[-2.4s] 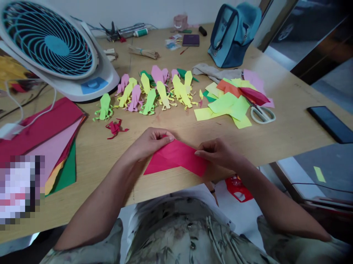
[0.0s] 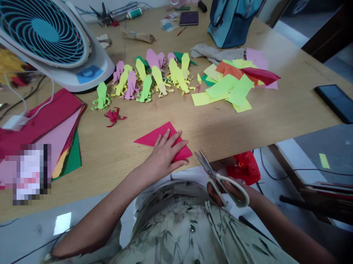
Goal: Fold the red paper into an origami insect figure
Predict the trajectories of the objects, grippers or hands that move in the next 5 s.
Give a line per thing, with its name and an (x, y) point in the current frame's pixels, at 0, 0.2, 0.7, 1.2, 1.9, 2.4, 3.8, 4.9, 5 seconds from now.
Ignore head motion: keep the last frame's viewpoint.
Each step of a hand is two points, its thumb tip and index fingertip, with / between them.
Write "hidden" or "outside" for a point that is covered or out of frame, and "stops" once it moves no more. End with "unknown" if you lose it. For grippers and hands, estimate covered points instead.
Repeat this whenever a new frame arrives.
red folded paper sheet: (162, 136) (161, 136) (161, 135) (170, 134) (181, 158) (181, 164) (161, 140) (171, 142) (171, 142)
white-handled scissors: (217, 180) (217, 180) (216, 180) (236, 142) (208, 147) (206, 151) (218, 179) (208, 182) (208, 182)
left hand: (188, 163)/(187, 143) (184, 153)/(187, 144) (184, 147)/(187, 139) (163, 114)/(159, 138) (188, 136)/(177, 133) (184, 143)/(176, 139) (181, 152)/(184, 143) (180, 140)/(172, 128) (180, 140)/(172, 128)
right hand: (222, 185)/(211, 195) (223, 183)/(209, 195) (225, 178)/(209, 198) (221, 161)/(212, 150) (193, 157)/(197, 149) (192, 158)/(196, 151) (209, 183)/(205, 178) unknown

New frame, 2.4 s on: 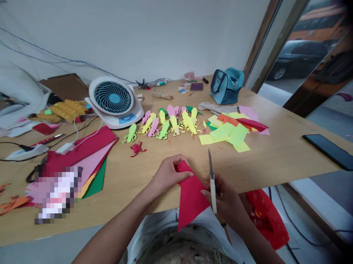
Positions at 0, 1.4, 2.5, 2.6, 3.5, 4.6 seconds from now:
red folded paper sheet: (191, 196) (175, 171) (181, 174) (181, 174) (182, 175) (178, 171)
white-handled scissors: (212, 183) (224, 210) (217, 216) (217, 216) hidden (224, 223)
left hand: (194, 175)/(188, 171) (191, 184)/(193, 176) (190, 173)/(183, 161) (190, 173)/(183, 161) (191, 173)/(185, 163) (189, 186)/(195, 176)
right hand: (201, 191)/(204, 184) (217, 218)/(214, 214) unknown

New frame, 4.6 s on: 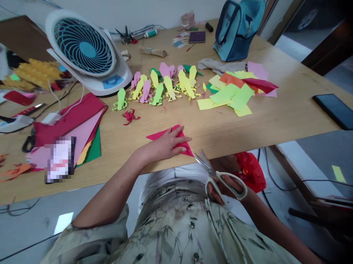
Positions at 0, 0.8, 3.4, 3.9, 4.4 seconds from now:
white-handled scissors: (215, 177) (208, 174) hidden (205, 175) (203, 175)
left hand: (185, 150)/(191, 141) (182, 154)/(182, 151) (190, 144)/(180, 130) (190, 145)/(182, 131) (191, 149)/(183, 133)
right hand: (223, 175)/(209, 193) (215, 172)/(204, 191) unknown

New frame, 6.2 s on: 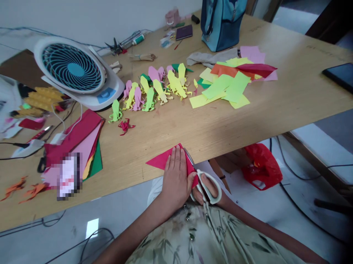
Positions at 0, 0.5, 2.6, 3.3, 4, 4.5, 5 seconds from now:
red folded paper sheet: (173, 161) (174, 163) (165, 148) (158, 131) (156, 130) (159, 131) (152, 130)
white-handled scissors: (200, 177) (200, 175) (236, 142) (278, 98) stops
red rectangular paper strip: hidden hidden hidden hidden (159, 112) (196, 97) (196, 97)
left hand: (196, 172)/(184, 149) (196, 176)/(185, 153) (182, 152)/(171, 137) (162, 127)/(155, 118) (150, 128)/(147, 119) (154, 132)/(147, 121) (148, 124)/(146, 125)
right hand: (202, 173)/(200, 200) (200, 173)/(201, 200) (232, 148)/(235, 153) unknown

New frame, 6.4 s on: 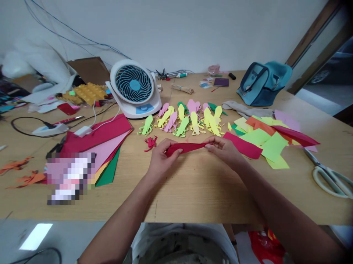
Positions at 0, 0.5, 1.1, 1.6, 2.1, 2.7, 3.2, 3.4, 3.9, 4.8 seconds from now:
red folded paper sheet: (186, 147) (188, 154) (191, 164) (192, 167) (190, 172) (190, 172) (187, 173) stops
left hand: (181, 149)/(180, 149) (183, 161)/(185, 161) (182, 173)/(197, 166) (188, 177)/(200, 171) (193, 177)/(199, 169) (189, 171)/(192, 173) (183, 173)/(183, 178) (183, 172)/(183, 177) (183, 171)/(183, 176) (183, 169)/(181, 175)
right hand: (205, 145)/(205, 145) (204, 150)/(202, 147) (206, 162)/(203, 160) (209, 168)/(202, 166) (207, 169)/(202, 165) (202, 170)/(201, 172) (203, 170)/(204, 174) (206, 169)/(208, 173) (209, 168)/(211, 171) (209, 170)/(209, 173)

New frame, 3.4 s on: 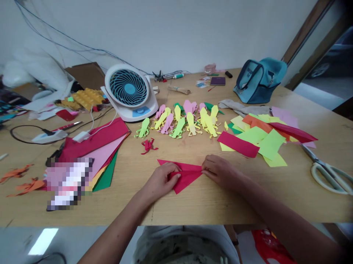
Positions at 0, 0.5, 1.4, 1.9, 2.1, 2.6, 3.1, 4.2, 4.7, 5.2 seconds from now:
left hand: (179, 174)/(180, 179) (179, 173)/(179, 178) (179, 171)/(177, 177) (176, 166)/(170, 174) (176, 165)/(169, 173) (175, 165)/(167, 172) unknown

